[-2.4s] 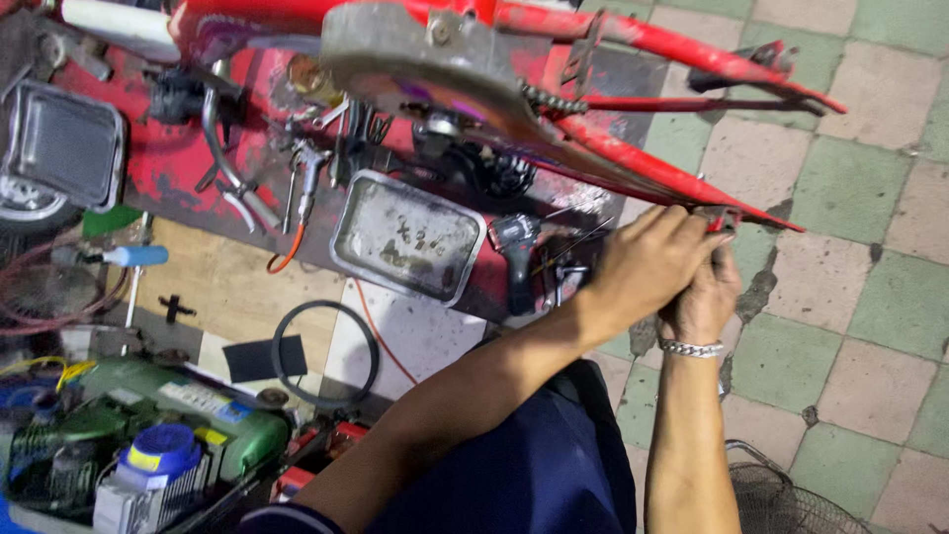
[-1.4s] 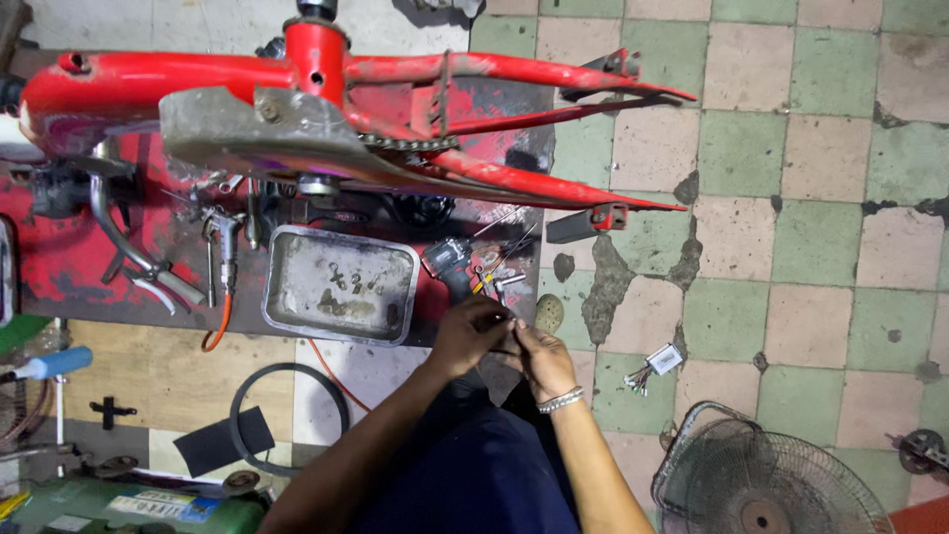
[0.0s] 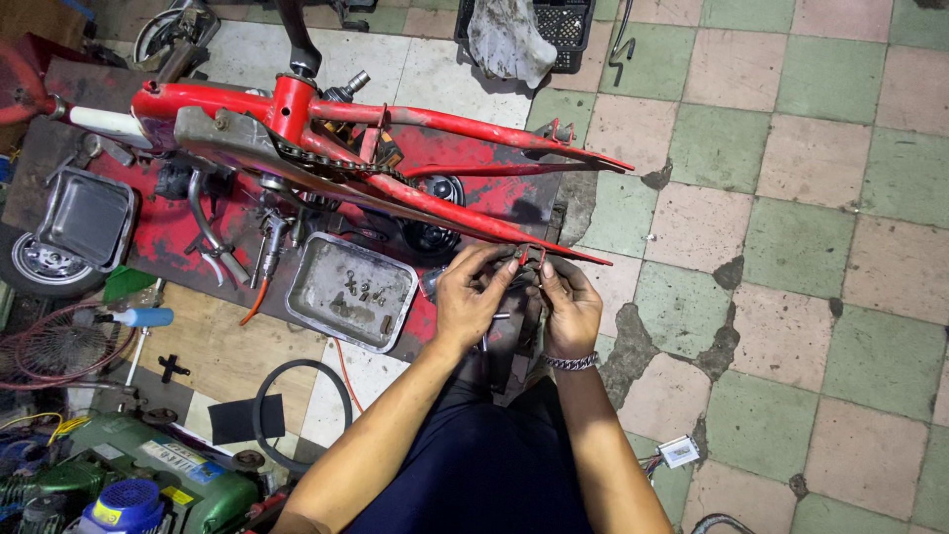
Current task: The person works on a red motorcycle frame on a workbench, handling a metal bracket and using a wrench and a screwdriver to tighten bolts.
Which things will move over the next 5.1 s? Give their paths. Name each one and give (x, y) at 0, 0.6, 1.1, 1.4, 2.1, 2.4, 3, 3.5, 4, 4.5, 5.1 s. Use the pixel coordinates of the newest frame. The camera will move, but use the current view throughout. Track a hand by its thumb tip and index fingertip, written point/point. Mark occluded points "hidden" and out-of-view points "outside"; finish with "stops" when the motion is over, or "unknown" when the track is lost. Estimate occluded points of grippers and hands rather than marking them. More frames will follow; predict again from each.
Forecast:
left hand: (514, 265)/(508, 248) (512, 263)/(508, 251) (516, 263)/(510, 250) (518, 260)/(514, 251) (522, 256)/(515, 252) (519, 254)/(513, 248) (515, 257)/(512, 249) (517, 258)/(515, 249) (517, 258)/(515, 247) (517, 258)/(513, 245) (478, 313)/(476, 327)
right hand: (548, 269)/(548, 261) (549, 268)/(547, 261) (554, 263)/(547, 262) (551, 269)/(546, 264) (557, 257)/(546, 262) (586, 268)/(546, 261) (557, 268)/(546, 264) (552, 269)/(544, 266) (552, 261)/(542, 268) (548, 259)/(542, 261) (508, 329)/(512, 329)

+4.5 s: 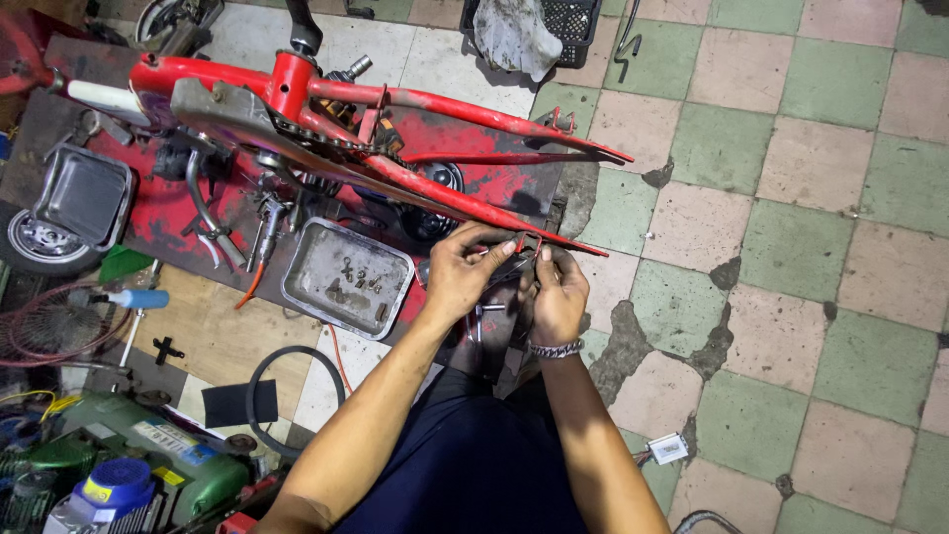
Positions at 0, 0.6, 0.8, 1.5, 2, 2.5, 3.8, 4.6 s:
chrome socket ratchet wrench: (480, 314) (480, 314) (480, 314) (485, 350) (469, 319) (456, 300) (463, 273) (473, 252)
steel combination wrench: hidden hidden hidden (501, 345) (556, 297) (555, 281) (527, 309) (524, 312)
left hand: (514, 247)/(510, 234) (473, 302)/(471, 316) (495, 324)/(469, 315) (485, 357)/(495, 354) (461, 343)/(463, 302) (450, 326)/(455, 288) (464, 281)/(461, 258) (469, 238)/(454, 273)
right hand: (545, 249)/(539, 251) (503, 318)/(508, 318) (498, 333)/(509, 329) (506, 324)/(498, 330) (552, 299)/(565, 279) (544, 277)/(551, 263) (534, 279)/(540, 258) (532, 284)/(536, 259)

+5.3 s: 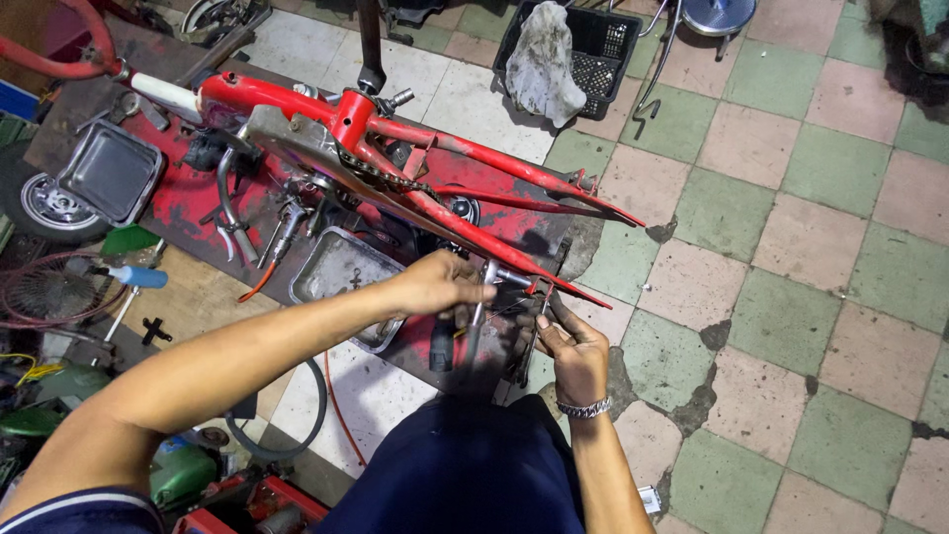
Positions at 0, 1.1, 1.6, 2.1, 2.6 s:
left hand: (490, 294)/(481, 303) (484, 300)/(472, 292) (478, 291)/(479, 263) (476, 290)/(480, 265) (473, 282)/(474, 263)

